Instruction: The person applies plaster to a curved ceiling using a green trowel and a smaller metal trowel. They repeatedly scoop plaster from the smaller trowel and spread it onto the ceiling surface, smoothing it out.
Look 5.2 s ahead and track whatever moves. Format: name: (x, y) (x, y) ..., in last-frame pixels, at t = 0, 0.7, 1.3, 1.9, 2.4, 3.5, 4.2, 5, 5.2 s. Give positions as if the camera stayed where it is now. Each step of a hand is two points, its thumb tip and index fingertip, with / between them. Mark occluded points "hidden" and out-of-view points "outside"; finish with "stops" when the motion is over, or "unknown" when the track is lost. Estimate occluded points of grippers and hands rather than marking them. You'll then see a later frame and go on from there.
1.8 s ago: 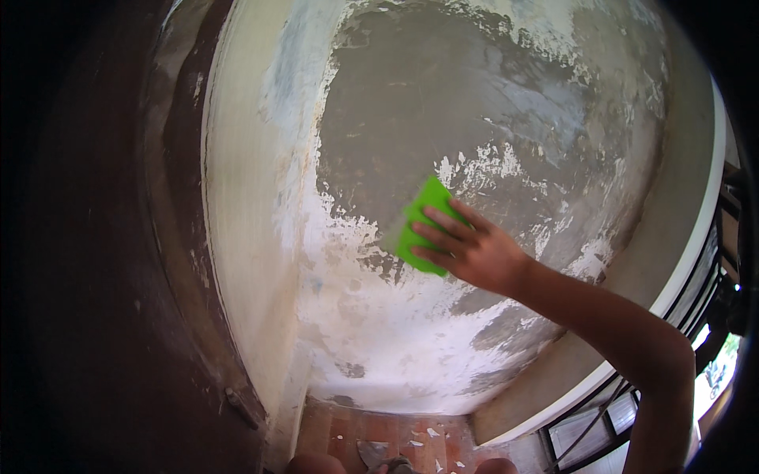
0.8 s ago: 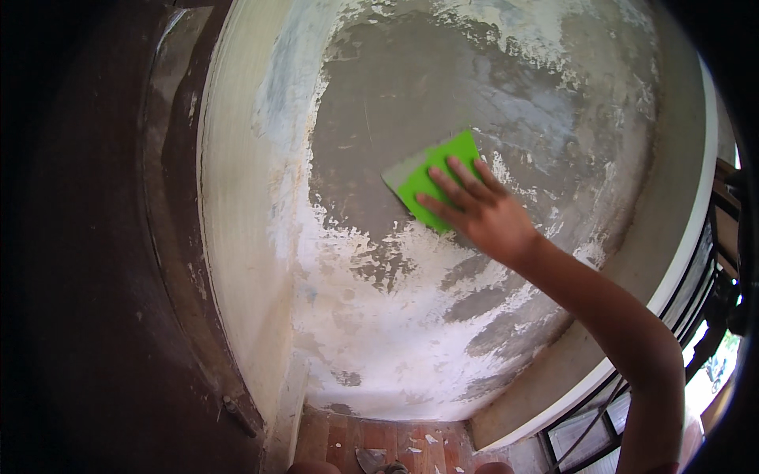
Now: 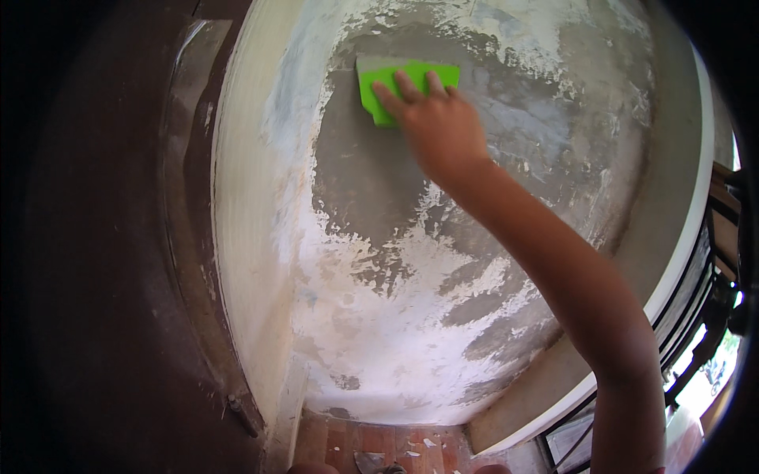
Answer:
green plastic trowel: (403, 87) (443, 161) (367, 178) (452, 70) (431, 160) (453, 193) (454, 57) (500, 202) (490, 52)
right hand: (423, 116)/(382, 85) (478, 197)/(427, 162) (384, 213)/(345, 185) (488, 100)/(437, 72) (458, 192)/(413, 170) (478, 216)/(433, 201) (497, 78)/(445, 61) (532, 224)/(493, 205) (528, 93)/(484, 59)

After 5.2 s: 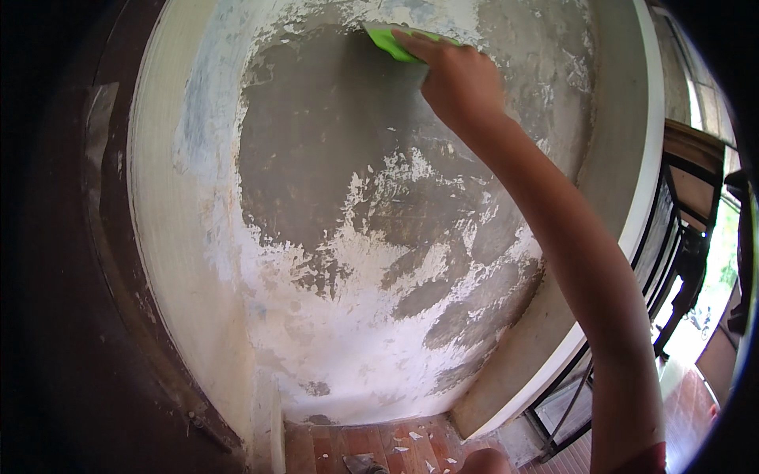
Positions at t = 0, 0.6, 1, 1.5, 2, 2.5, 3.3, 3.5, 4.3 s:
green plastic trowel: (401, 40) (422, 256) (432, 64) (470, 193) (434, 143) (349, 127) (326, 48) (314, 140) (357, 16)
right hand: (444, 74)/(396, 48) (440, 282)/(408, 272) (478, 92)/(423, 68) (489, 216)/(459, 194) (477, 174)/(430, 137) (370, 152)/(342, 129) (370, 71)/(333, 48) (335, 163)/(297, 137) (408, 44)/(367, 22)

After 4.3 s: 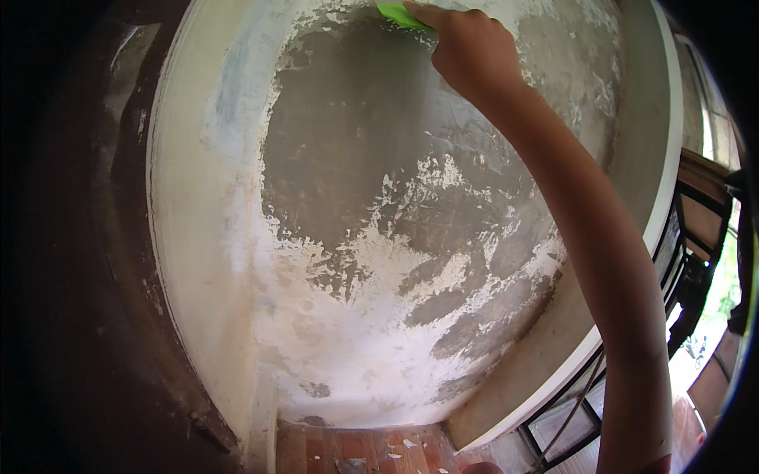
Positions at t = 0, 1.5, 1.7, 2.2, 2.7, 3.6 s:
green plastic trowel: (403, 14) (430, 290) (426, 253) (357, 100) (357, 281) (394, 278)
right hand: (452, 49)/(412, 21) (445, 317)/(419, 297) (461, 273)/(422, 252) (365, 129)/(340, 101) (376, 298)/(345, 275) (410, 311)/(383, 289)

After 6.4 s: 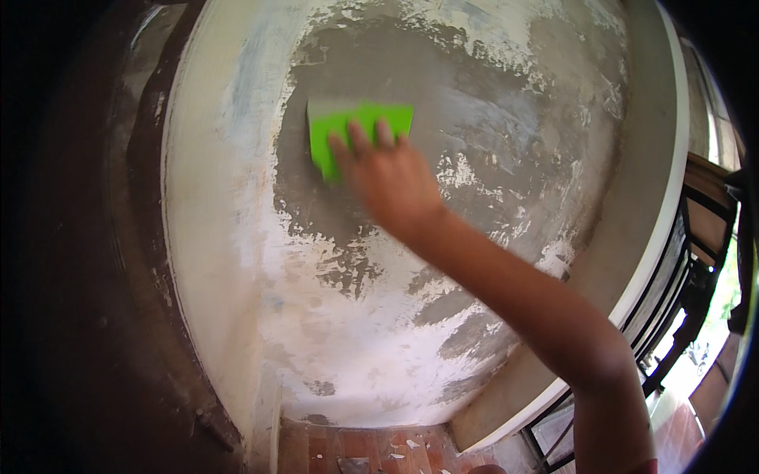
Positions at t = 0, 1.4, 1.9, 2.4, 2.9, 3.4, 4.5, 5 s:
green plastic trowel: (355, 134) (349, 311) (411, 70) (431, 320) (396, 288) (425, 376) (407, 425) (450, 423)
right hand: (364, 169)/(342, 136) (353, 323)/(333, 302) (435, 107)/(394, 72) (439, 340)/(420, 325) (409, 319)/(386, 300) (438, 383)/(427, 372) (418, 431)/(417, 419) (460, 427)/(461, 419)

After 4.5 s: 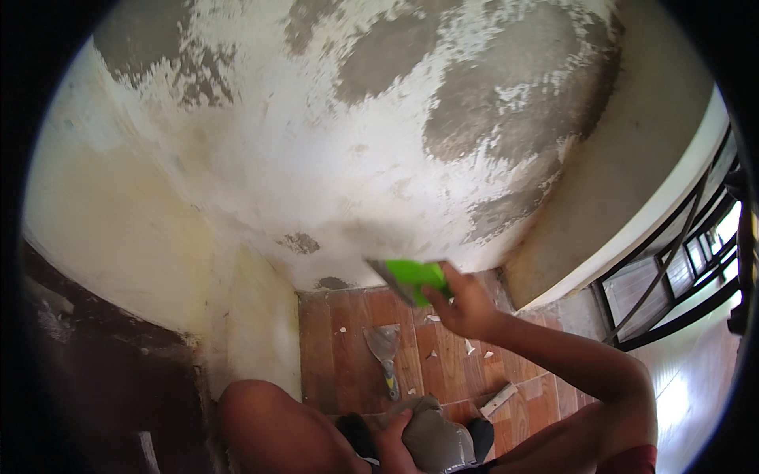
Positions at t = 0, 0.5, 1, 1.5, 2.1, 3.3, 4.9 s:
green plastic trowel: (410, 281) (483, 274) (466, 218) (316, 69) (442, 129) (489, 61) (481, 237)
plastic bag of grey plaster: (438, 440) (426, 430) (413, 418) (399, 406) (406, 412) (417, 409) (406, 416)
left hand: (401, 408)/(418, 400) (391, 403)/(409, 395) (390, 409)/(408, 398) (381, 417)/(401, 406) (393, 421)/(406, 411) (399, 417)/(412, 408) (388, 415)/(401, 401)
right hand: (427, 290)/(425, 269) (497, 282)/(501, 267) (470, 248)/(477, 225) (338, 112)/(298, 90) (460, 167)/(431, 127) (513, 119)/(481, 33) (503, 265)/(475, 239)

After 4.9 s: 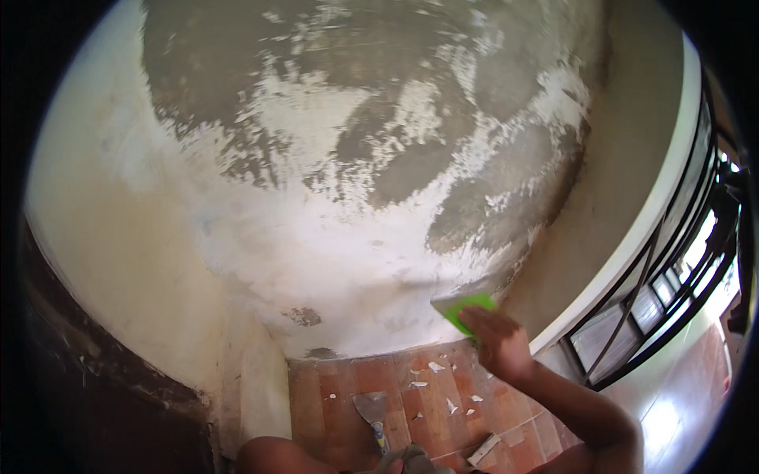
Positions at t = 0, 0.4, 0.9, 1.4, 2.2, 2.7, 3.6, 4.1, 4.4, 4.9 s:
green plastic trowel: (466, 313) (438, 416) (446, 414) (454, 416) (386, 413) hidden hidden hidden hidden (368, 420)
plastic bag of grey plaster: (412, 462) (423, 473) (448, 470) hidden hidden hidden hidden hidden hidden outside
left hand: (396, 463)/(405, 451) (393, 451)/(398, 442) (446, 452)/(444, 442) unknown
right hand: (485, 333)/(462, 314) (451, 416)/(439, 399) (456, 408)/(448, 393) (461, 409)/(455, 400) (416, 408)/(407, 398) (403, 276)/(416, 228) (427, 205)/(458, 155) (430, 207)/(454, 160) (444, 214)/(454, 176) (409, 410)/(395, 416)

